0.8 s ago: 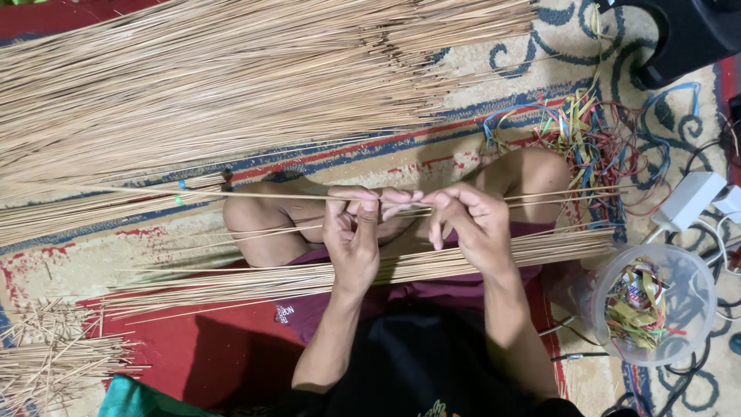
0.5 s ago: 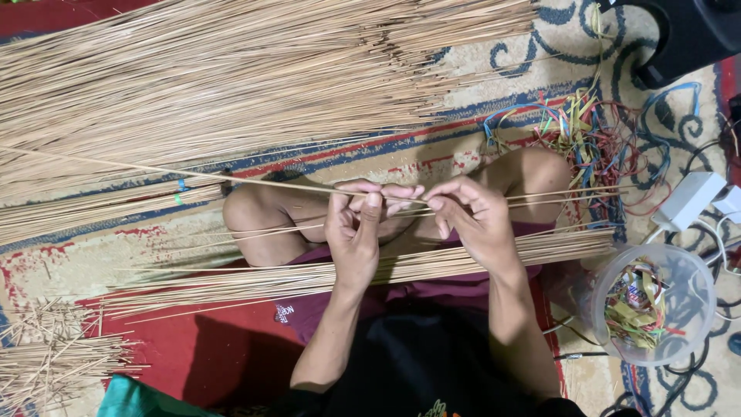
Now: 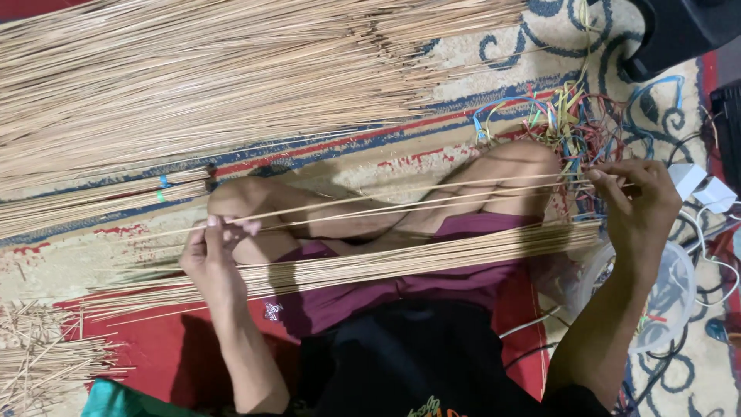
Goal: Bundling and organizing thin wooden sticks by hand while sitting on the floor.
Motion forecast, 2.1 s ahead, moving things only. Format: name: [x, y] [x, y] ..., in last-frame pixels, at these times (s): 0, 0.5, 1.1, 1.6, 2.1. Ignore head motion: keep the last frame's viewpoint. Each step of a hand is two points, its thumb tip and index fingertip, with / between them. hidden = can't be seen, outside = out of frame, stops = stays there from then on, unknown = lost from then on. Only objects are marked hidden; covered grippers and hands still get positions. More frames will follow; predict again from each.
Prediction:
single thin wooden stick: [368, 197] [389, 210] hidden hidden hidden
left hand: [215, 218]/[231, 220] [286, 221]/[270, 212] [318, 222]/[321, 224] [334, 231]/[329, 218] [295, 154]/[292, 146]
right hand: [591, 169]/[600, 166] [591, 177]/[595, 173] [473, 199]/[472, 194] [456, 207]/[451, 187] [382, 110]/[385, 106]

